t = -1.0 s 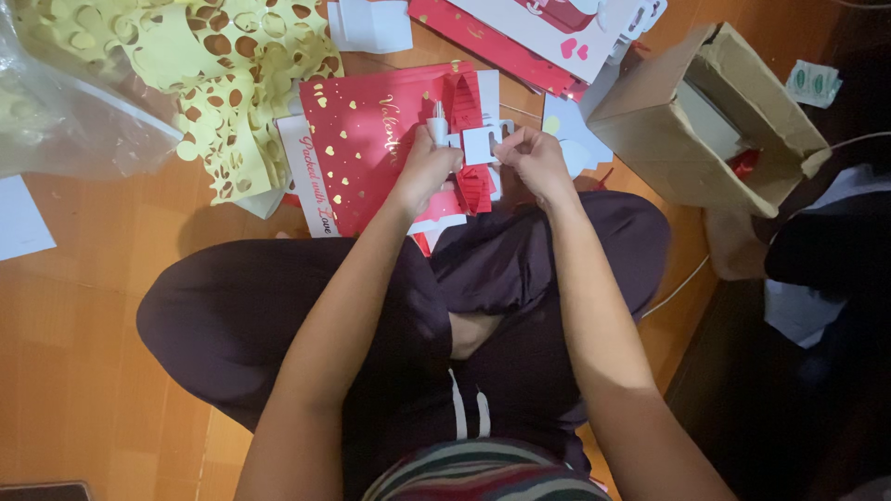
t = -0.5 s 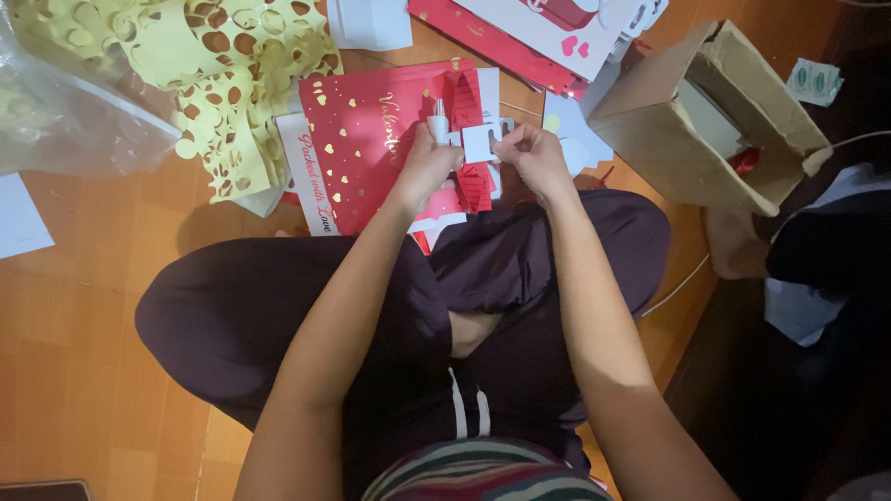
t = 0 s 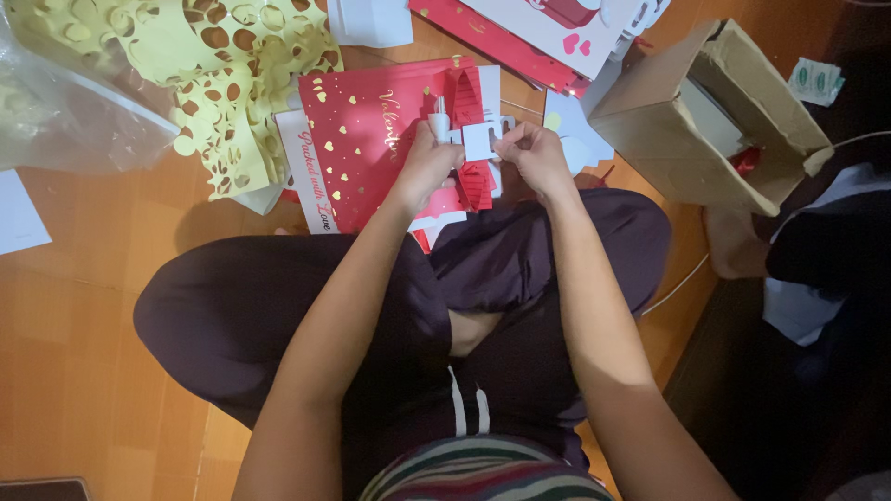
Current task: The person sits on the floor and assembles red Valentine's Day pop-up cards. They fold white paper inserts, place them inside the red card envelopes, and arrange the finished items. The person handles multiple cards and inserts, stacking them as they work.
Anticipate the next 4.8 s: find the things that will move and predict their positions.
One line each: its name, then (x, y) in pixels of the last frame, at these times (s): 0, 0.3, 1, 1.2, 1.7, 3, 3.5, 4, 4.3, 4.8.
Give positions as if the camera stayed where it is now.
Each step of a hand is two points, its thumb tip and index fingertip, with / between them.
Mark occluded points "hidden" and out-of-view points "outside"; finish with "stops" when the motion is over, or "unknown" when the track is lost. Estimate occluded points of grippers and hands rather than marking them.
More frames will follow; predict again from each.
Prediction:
red Valentine's gift bag: (390, 142) (390, 142) (391, 142) (391, 143) (392, 142) (401, 142) outside outside stops
stack of white hang tags: (440, 124) (440, 124) (441, 124) (441, 125) (441, 125) (467, 132) (454, 89) (473, 110) (459, 108) (472, 117)
white folded hang tag: (479, 141) (479, 142) (479, 142) (479, 142) (479, 143) (496, 135) (588, 31) stops
left hand: (462, 154)/(447, 131) (461, 154)/(448, 129) (461, 154)/(449, 131) (461, 156)/(449, 130) (463, 153)/(450, 131) (474, 156)/(471, 116) (476, 111)/(487, 80) (477, 107)/(487, 121) (488, 129)/(452, 101) (506, 147)/(453, 90)
right hand: (497, 143)/(503, 146) (498, 144)/(502, 146) (497, 145)/(502, 147) (497, 144)/(502, 148) (497, 144)/(504, 149) (499, 134)/(504, 137) (616, 53)/(634, 33) (507, 92)/(503, 72) (493, 104)/(496, 99) (507, 113)/(509, 99)

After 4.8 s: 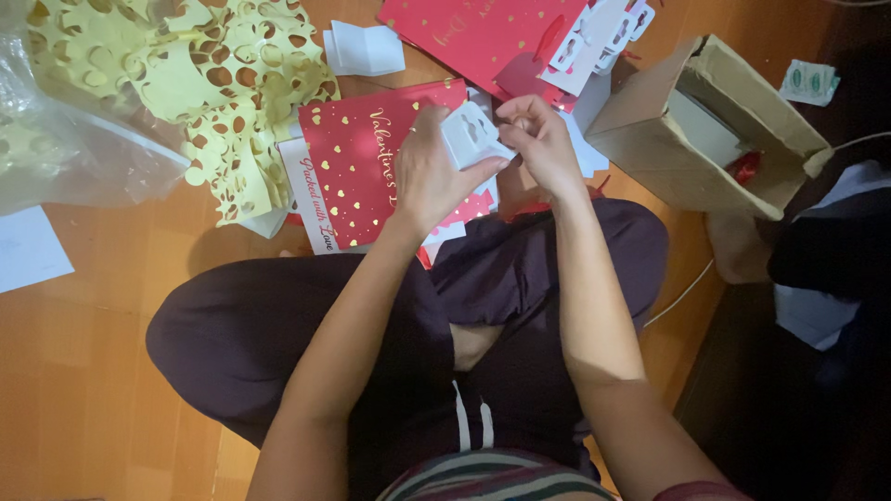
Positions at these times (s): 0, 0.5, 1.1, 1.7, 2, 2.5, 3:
stack of white hang tags: (468, 136) (424, 127) (438, 144) (436, 145) (439, 147) (446, 151) (447, 155)
white folded hang tag: hidden (523, 116) (489, 98) (495, 121) (484, 149) (482, 161) (480, 162)
left hand: (501, 164)/(448, 112) (443, 132)/(426, 113) (465, 171)/(428, 142) (455, 169)/(426, 147) (458, 170)/(429, 147) (462, 175)/(433, 150) (465, 177)/(437, 152)
right hand: (502, 130)/(503, 117) (553, 89)/(532, 97) (506, 110)/(509, 121) (511, 117)/(509, 131) (494, 144)/(499, 147) (491, 151)/(493, 155) (489, 150)/(490, 157)

